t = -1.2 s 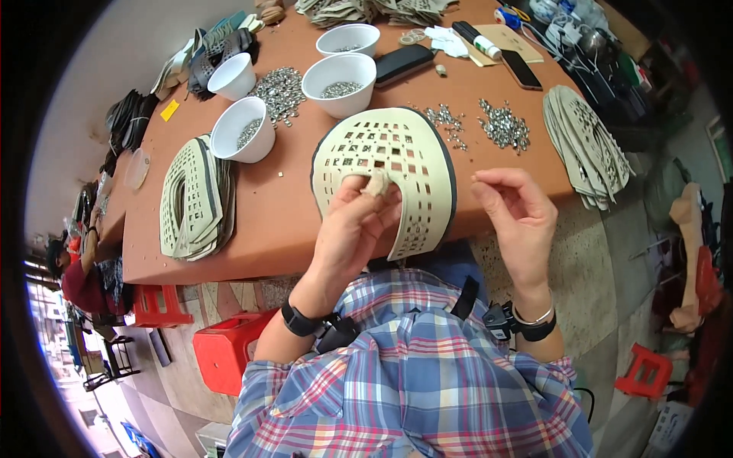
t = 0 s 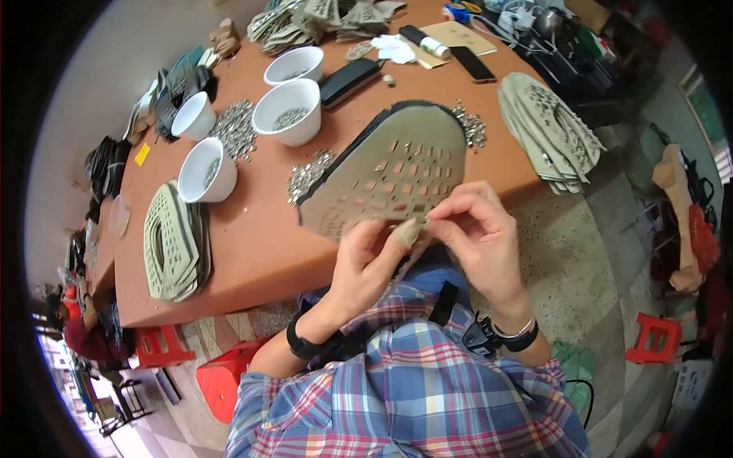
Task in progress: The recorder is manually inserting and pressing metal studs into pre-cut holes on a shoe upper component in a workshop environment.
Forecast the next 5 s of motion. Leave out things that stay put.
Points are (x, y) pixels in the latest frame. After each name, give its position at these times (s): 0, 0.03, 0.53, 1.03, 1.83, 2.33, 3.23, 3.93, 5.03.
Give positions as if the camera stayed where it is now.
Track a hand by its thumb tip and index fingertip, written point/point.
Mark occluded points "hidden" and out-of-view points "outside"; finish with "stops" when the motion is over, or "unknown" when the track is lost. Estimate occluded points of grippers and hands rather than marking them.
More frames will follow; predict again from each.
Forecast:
beige perforated shoe upper: (392, 177) (392, 179) (373, 200) (329, 242) (380, 261) (368, 261) (360, 274) (330, 315) (339, 206)
small silver metal stud: hidden hidden hidden hidden hidden (453, 150) (379, 232) hidden hidden
left hand: (405, 240)/(414, 218) (406, 243)/(413, 221) (377, 252)/(367, 211) (353, 282)/(331, 242) (392, 250)/(390, 231) (380, 243)/(378, 229) (367, 244)/(365, 234) (334, 292)/(334, 268) (352, 230)/(356, 212)
right hand: (430, 227)/(435, 217) (430, 229)/(435, 220) (412, 231)/(437, 201) (408, 254)/(409, 238) (473, 157)/(480, 155) (461, 151)/(466, 147) (388, 233)/(383, 228) (418, 185)/(418, 180) (381, 220)/(378, 211)

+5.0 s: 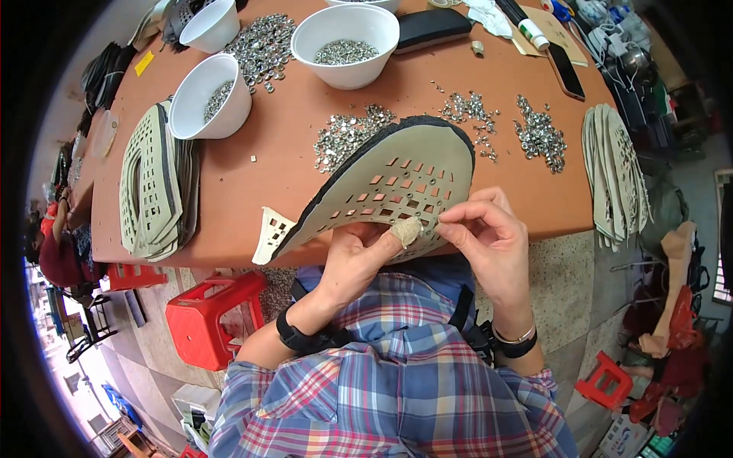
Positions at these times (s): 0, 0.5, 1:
beige perforated shoe upper: (389, 189) (385, 238) (374, 247)
left hand: (401, 230)/(407, 202) (403, 252)/(412, 222) (394, 258)/(379, 221)
right hand: (441, 228)/(442, 217) (439, 234)/(447, 223) (415, 251)/(430, 231)

